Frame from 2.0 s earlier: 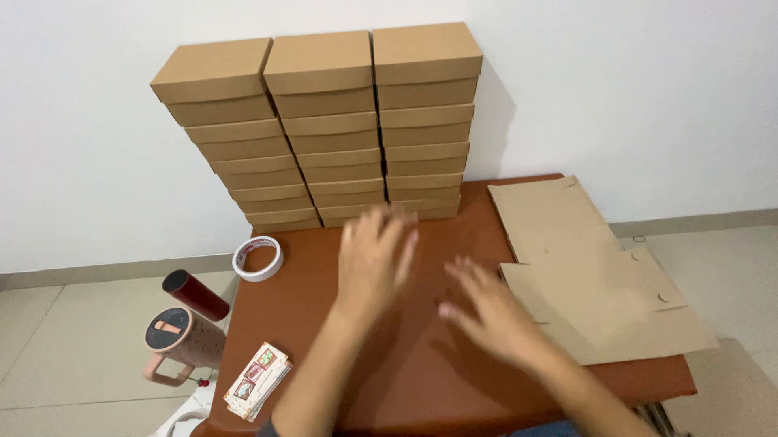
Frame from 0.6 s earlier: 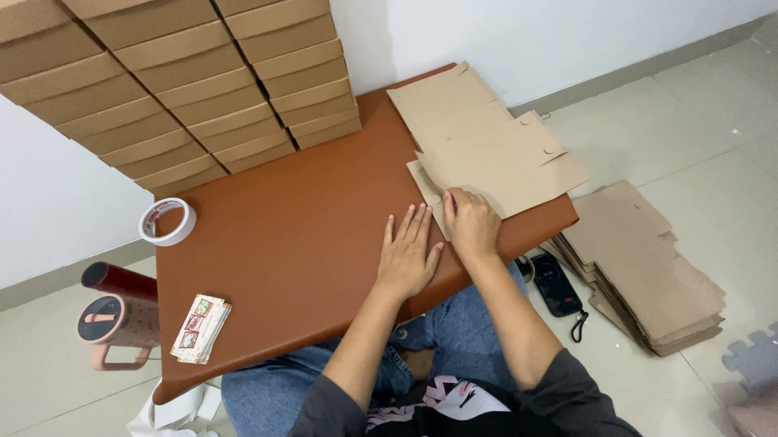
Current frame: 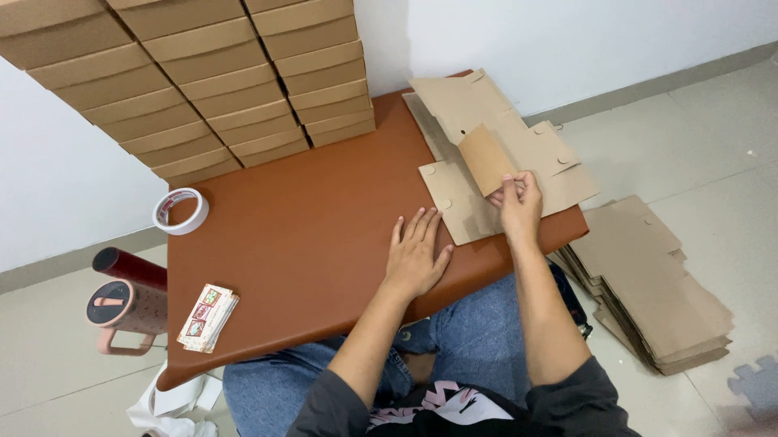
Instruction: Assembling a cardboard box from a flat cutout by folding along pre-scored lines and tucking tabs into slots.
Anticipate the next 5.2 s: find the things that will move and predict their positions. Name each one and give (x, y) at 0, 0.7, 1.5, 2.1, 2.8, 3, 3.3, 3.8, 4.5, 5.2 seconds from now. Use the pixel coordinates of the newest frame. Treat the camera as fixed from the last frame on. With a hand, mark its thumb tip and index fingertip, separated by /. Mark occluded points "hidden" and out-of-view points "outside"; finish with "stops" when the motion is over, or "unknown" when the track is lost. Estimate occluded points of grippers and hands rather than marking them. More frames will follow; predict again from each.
brown cardboard box cutout: (501, 143) (502, 149) (497, 148) (497, 152) (497, 126) (449, 185) (380, 256) (325, 274) (325, 255) (333, 268)
left hand: (451, 249)/(441, 216) (478, 244)/(460, 216) (469, 237)/(464, 217) (468, 236)/(471, 214) (469, 235)/(471, 213) (465, 250)/(463, 213) (344, 348)/(306, 322) (296, 340)/(291, 347) (332, 331)/(322, 299) (299, 338)/(307, 324)
right hand: (507, 179)/(507, 180) (477, 195)/(483, 192) (489, 226)/(481, 213) (495, 208)/(503, 221) (574, 183)/(569, 179) (465, 238)/(450, 230) (380, 319)/(371, 318) (412, 311)/(405, 298) (383, 306)/(378, 266) (441, 287)/(406, 277)

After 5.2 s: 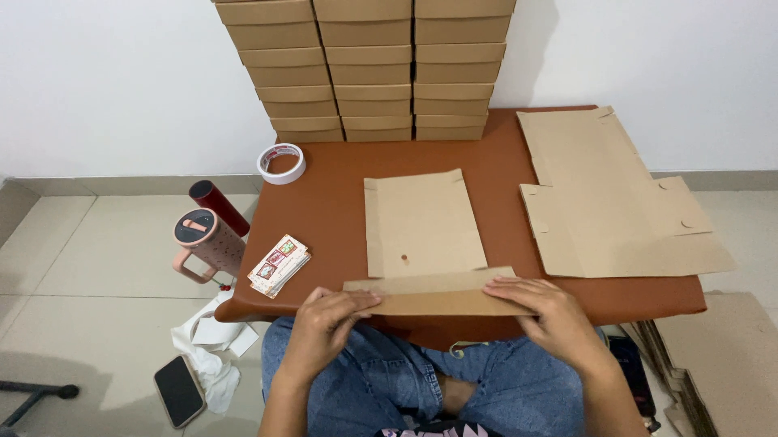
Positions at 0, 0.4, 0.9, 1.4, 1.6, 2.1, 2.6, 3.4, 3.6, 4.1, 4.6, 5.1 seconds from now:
brown cardboard box cutout: (428, 252) (429, 249) (433, 247) (433, 257) (433, 238) (439, 288) (426, 249) (431, 250) (430, 252) (440, 251) (431, 259) (414, 238)
left hand: (367, 312)/(379, 301) (369, 269)/(343, 237) (370, 274)/(355, 241) (391, 264)/(371, 217) (385, 241)/(372, 219) (377, 313)/(381, 297) (384, 258)/(364, 229) (392, 234)/(398, 190) (383, 223)/(392, 215) (376, 220)/(375, 221) (375, 229)/(382, 217) (337, 194)/(331, 192)
right hand: (520, 312)/(487, 289) (497, 272)/(527, 227) (379, 298)/(372, 263) (475, 268)/(485, 209) (481, 241)/(497, 187) (481, 314)/(479, 289) (480, 258)/(476, 230) (452, 238)/(444, 193) (453, 233)/(453, 213) (395, 245)/(382, 219) (481, 248)/(482, 227) (391, 327)/(383, 272)

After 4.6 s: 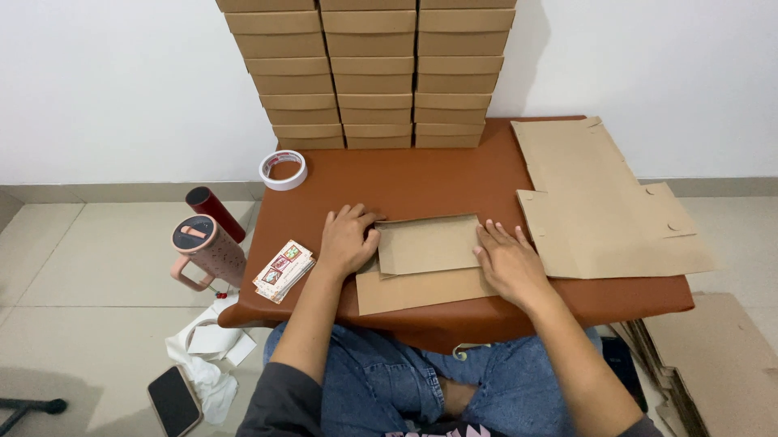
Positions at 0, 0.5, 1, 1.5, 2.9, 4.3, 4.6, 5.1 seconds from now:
brown cardboard box cutout: (430, 261) (415, 241) (378, 238) (380, 233) (390, 231) (408, 224) stops
left hand: (376, 233)/(381, 221) (339, 198)/(333, 196) (255, 248)/(239, 232) (421, 337)/(413, 333) (418, 303)/(416, 268) (424, 263)/(397, 237) (416, 255)/(397, 228) (426, 267)/(401, 227)
right hand: (479, 250)/(478, 230) (395, 327)/(386, 273) (471, 277)/(463, 271) (459, 284)/(457, 277) (458, 300)/(437, 280) (498, 231)/(501, 202) (479, 295)/(468, 264) (468, 247)/(452, 237)

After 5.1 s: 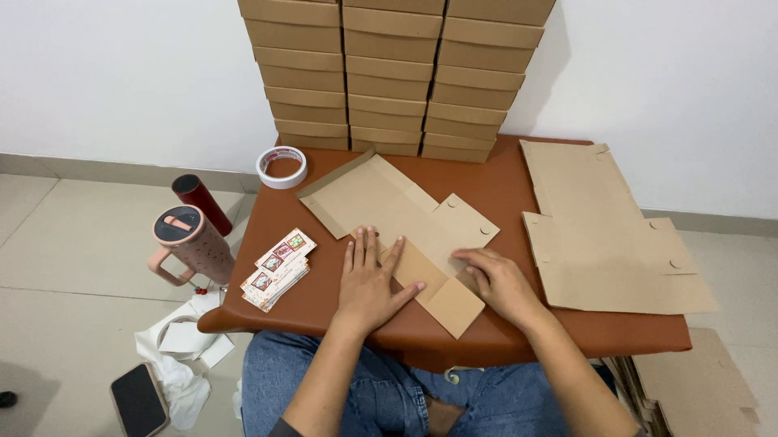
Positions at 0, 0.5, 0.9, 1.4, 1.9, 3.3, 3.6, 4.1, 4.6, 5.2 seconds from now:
brown cardboard box cutout: (407, 233) (404, 238) (402, 234) (399, 234) (396, 236) (401, 240) (402, 241) (407, 240) (415, 244) (418, 253)
left hand: (426, 286)/(401, 240) (428, 285)/(403, 239) (428, 286)/(398, 237) (427, 285)/(397, 236) (425, 279)/(396, 230) (418, 275)/(348, 235) (424, 267)/(347, 210) (409, 221)/(353, 188) (411, 224)/(400, 200) (409, 286)/(414, 289)
right hand: (470, 268)/(453, 256) (463, 266)/(453, 231) (436, 256)/(426, 229) (424, 232)/(422, 195) (405, 198)/(397, 184) (427, 227)/(417, 207) (424, 238)/(416, 213) (426, 239)/(418, 215) (492, 227)/(475, 201) (465, 337)/(468, 339)

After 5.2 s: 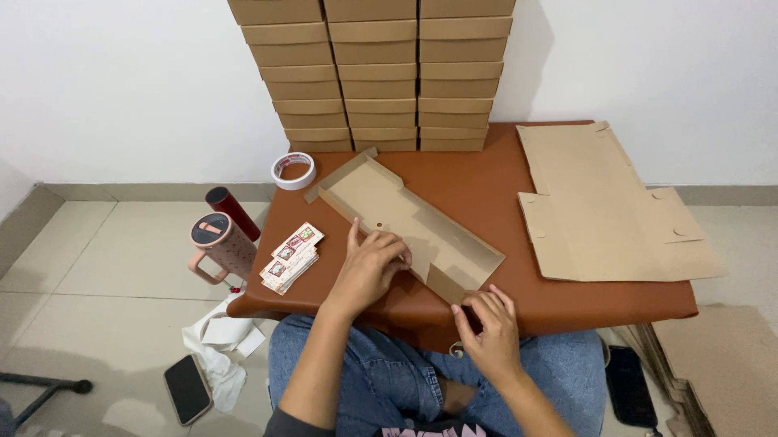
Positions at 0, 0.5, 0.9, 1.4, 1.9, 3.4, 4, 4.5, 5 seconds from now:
brown cardboard box cutout: (407, 233) (397, 233) (399, 232) (398, 231) (396, 230) (393, 226) (391, 227) (400, 227) (419, 235)
left hand: (401, 263)/(405, 265) (429, 285)/(430, 287) (434, 281)/(431, 290) (435, 280)/(430, 291) (434, 277)/(429, 288) (428, 274)/(427, 286) (432, 271)/(428, 280) (434, 273)/(429, 275) (422, 279)/(420, 285)
right hand: (455, 307)/(459, 310) (441, 278)/(438, 273) (443, 273)/(440, 273) (443, 276)/(440, 274) (446, 268)/(438, 274) (442, 268)/(446, 273) (443, 268)/(444, 275) (450, 266)/(446, 274) (516, 275)/(507, 278)

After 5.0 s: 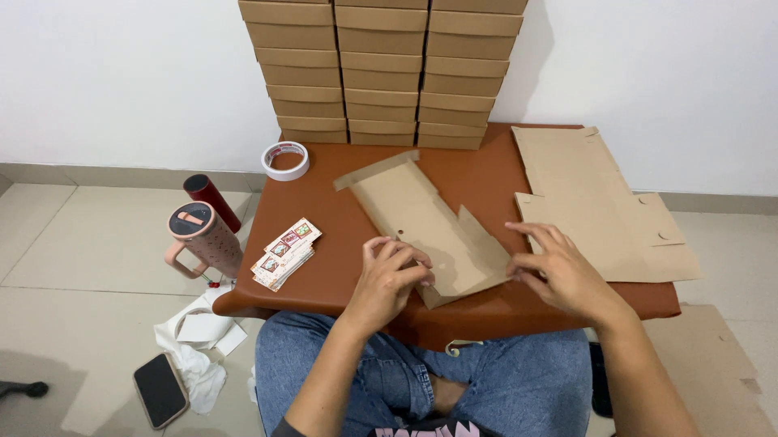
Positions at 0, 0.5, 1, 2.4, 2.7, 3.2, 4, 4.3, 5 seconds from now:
brown cardboard box cutout: (423, 233) (453, 233) (448, 231) (451, 228) (447, 227) (444, 226) (444, 216) (445, 221) (428, 231)
left hand: (427, 278)/(425, 284) (465, 327)/(442, 299) (441, 296)/(441, 292) (447, 301)/(447, 289) (437, 300)/(441, 293) (434, 293)/(434, 292) (445, 267)/(453, 262) (445, 269)/(452, 267) (429, 291)/(437, 288)
right hand: (520, 276)/(510, 278) (464, 316)/(470, 269) (466, 301)/(468, 305) (449, 274)/(436, 277) (451, 281)/(447, 290) (447, 243)/(440, 253) (482, 228)/(486, 226) (478, 233)/(474, 230) (464, 252)/(466, 249)

